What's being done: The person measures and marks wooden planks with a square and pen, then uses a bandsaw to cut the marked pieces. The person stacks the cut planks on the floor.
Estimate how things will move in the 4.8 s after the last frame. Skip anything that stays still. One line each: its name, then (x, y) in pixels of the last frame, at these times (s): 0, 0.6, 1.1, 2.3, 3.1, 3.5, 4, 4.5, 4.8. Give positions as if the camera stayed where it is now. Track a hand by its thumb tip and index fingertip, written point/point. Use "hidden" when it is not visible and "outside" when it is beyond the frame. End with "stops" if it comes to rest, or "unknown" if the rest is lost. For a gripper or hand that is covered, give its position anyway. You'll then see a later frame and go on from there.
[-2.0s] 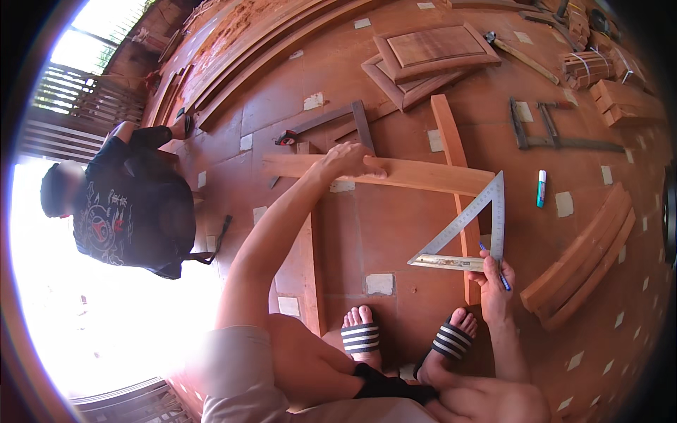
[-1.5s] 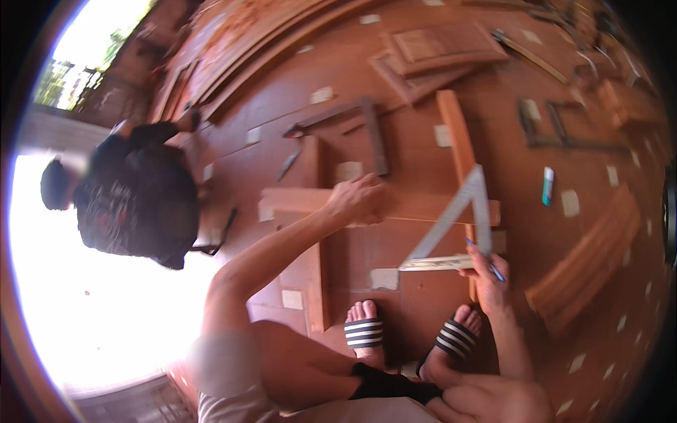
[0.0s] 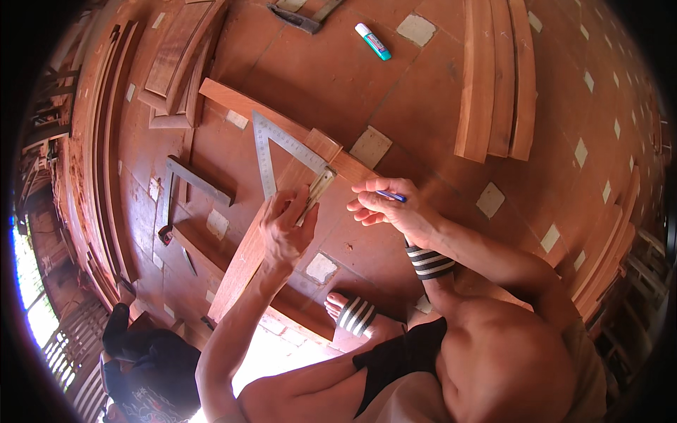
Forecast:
metal triangle square: (288, 167) (288, 166) (288, 167) (280, 177) (269, 163) stops
blue pen: (389, 195) (403, 160) (376, 147) (339, 117) (316, 110) (373, 100) (338, 115) (315, 132) (290, 123)
left hand: (312, 207)/(307, 189) (312, 206)/(308, 188) (313, 205)/(308, 189) (308, 219)/(298, 200) (302, 197)/(290, 179) stops
right hand: (361, 193)/(355, 191) (378, 145)/(365, 148) (368, 129)/(352, 141) (318, 141)/(327, 134) (317, 137)/(310, 121) (359, 97)/(344, 100) (316, 123)/(311, 124) (301, 140)/(302, 141) (278, 135)/(279, 131)

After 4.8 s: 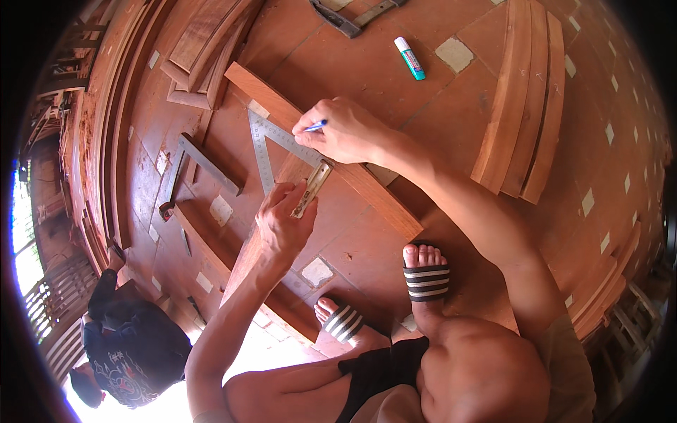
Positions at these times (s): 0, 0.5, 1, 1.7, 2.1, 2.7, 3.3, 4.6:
metal triangle square: (286, 161) (286, 162) (286, 162) (293, 204) (279, 123) (217, 230) (232, 247) (231, 246)
blue pen: (314, 127) (319, 111) (363, 177) (332, 236) (312, 134) (242, 231) (260, 239) (259, 239)
curved wooden plank: (267, 224) (267, 224) (267, 224) (267, 224) (260, 243) (240, 258) stops
left hand: (312, 202)/(303, 182) (312, 202)/(302, 182) (310, 202)/(301, 185) (265, 293)/(241, 275) (270, 243)/(257, 222) (302, 270)/(291, 264) (266, 261)/(256, 253) (267, 260)/(258, 251)
right hand: (300, 137)/(302, 133) (308, 132)/(314, 131) (355, 186)/(352, 183) (295, 254)/(295, 230) (298, 172)/(290, 133) (261, 244)/(242, 240) (273, 249)/(257, 247) (272, 251)/(255, 247)

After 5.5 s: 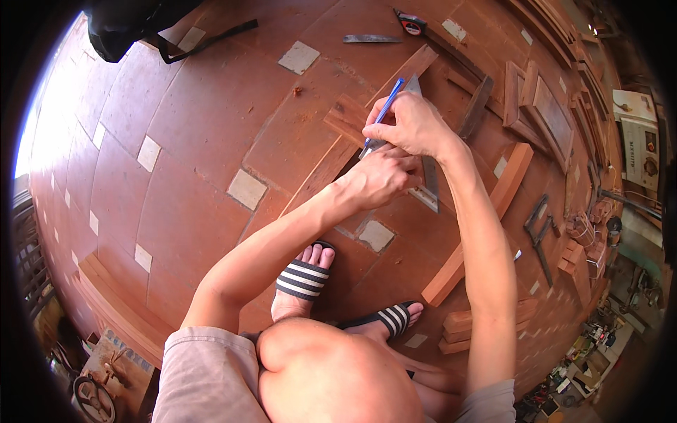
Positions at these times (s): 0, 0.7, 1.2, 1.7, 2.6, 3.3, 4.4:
metal triangle square: (417, 164) (421, 163) (410, 155) (403, 155) (398, 128) (396, 128) (405, 146)
blue pen: (384, 111) (383, 115) (398, 88) (465, 193) (476, 186) (489, 167) (374, 94)
left hand: (404, 196)/(419, 182) (404, 196)/(418, 182) (403, 194)/(415, 185) (402, 206)/(419, 197) (397, 180)/(412, 169) (401, 178)/(413, 168) (400, 178)/(402, 170)
right hand: (370, 132)/(376, 127) (373, 130)/(377, 124) (387, 104)/(389, 101) (446, 211)/(451, 184) (453, 193)/(470, 167) (474, 150)/(469, 139) (356, 115)/(365, 112)

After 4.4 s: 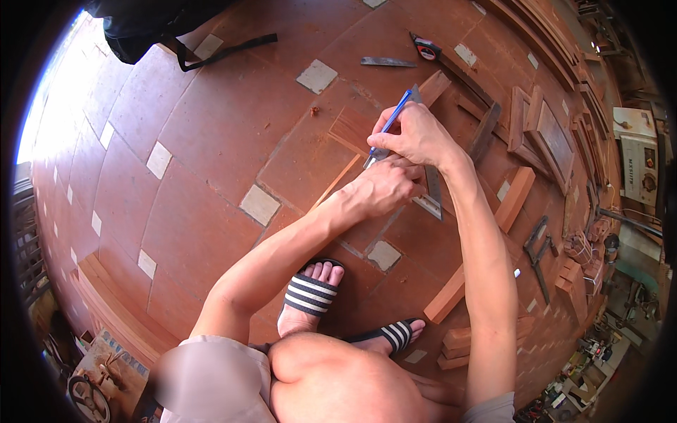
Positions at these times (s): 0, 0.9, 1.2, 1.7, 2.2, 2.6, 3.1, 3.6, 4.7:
metal triangle square: (417, 171) (423, 175) (423, 174) (424, 176) (414, 163) (410, 167) (432, 157) (488, 115) (500, 144)
blue pen: (391, 121) (394, 122) (387, 124) (385, 123) (395, 104) (376, 125) (446, 98) hidden (480, 157)
curved wooden plank: (439, 192) (439, 192) (439, 192) (439, 192) (439, 192) (439, 192) (439, 192) (439, 192) (493, 245)
left hand: (411, 201)/(414, 194) (409, 202)/(413, 193) (406, 203)/(420, 192) (406, 202)/(419, 195) (404, 202)/(419, 193) (402, 201)/(418, 191) (399, 197)/(419, 189) (450, 127)/(463, 123) (468, 250)/(478, 222)
right hand: (373, 140)/(381, 137) (375, 139)/(383, 137) (374, 144)/(378, 138) (373, 141)/(379, 135) (380, 123)/(386, 120) (368, 143)/(373, 139) (436, 98)/(440, 115) (494, 172)/(491, 184) (425, 342)/(454, 348)

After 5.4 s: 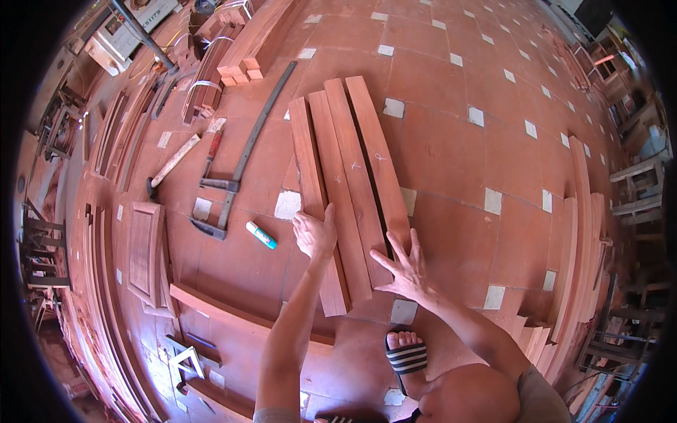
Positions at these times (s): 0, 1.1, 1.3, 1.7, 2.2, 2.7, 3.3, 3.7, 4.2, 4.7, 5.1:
curved wooden plank: (315, 206) (287, 234) (263, 261) (356, 189) (554, 50) hidden hidden hidden hidden hidden hidden
curved wooden plank: (338, 196) (318, 248) (297, 279) hidden hidden hidden hidden hidden hidden hidden hidden
pair of curved wooden planks: (368, 164) (405, 192) (461, 261) outside hidden hidden hidden hidden hidden hidden hidden
left hand: (333, 207)/(304, 217) (312, 224)/(266, 203) (277, 246)/(266, 226) (524, 348)/(484, 306) unknown
right hand: (379, 289)/(371, 252) (398, 253)/(435, 213) (446, 329)/(470, 285) unknown

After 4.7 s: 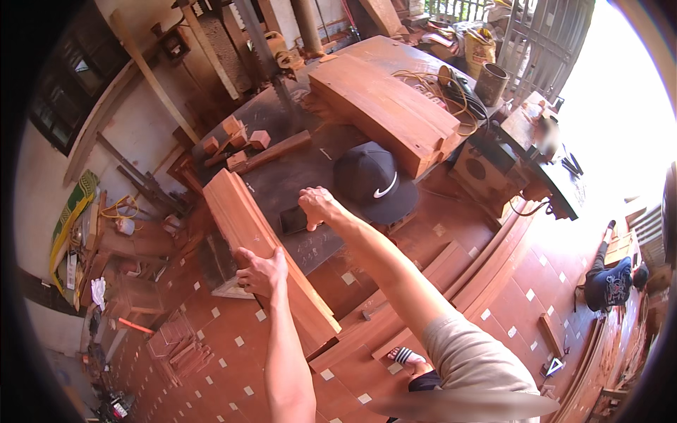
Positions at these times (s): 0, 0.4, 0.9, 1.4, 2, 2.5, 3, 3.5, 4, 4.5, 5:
curved wooden plank: (259, 259) (261, 253) (260, 249) (261, 247) (263, 238) stops
black smartphone: (300, 218) (331, 213) (426, 120) stops
left hand: (276, 251)/(237, 251) (275, 251)/(238, 250) (282, 250)/(242, 251) (284, 245)/(243, 248) (294, 246)/(257, 237) (221, 311)/(217, 310) (217, 266)/(230, 271) (194, 274)/(208, 275) (174, 286)/(175, 292) (221, 174)/(220, 163) (224, 171)/(224, 165)
right hand: (313, 230)/(308, 211) (344, 231)/(354, 205) (418, 123)/(441, 112) (416, 150)/(430, 133) (426, 308)/(441, 299) (356, 398)/(367, 398) (319, 420)/outside (275, 415)/(285, 419) (216, 269)/(223, 267) (277, 158)/(286, 175) (278, 146)/(286, 163)

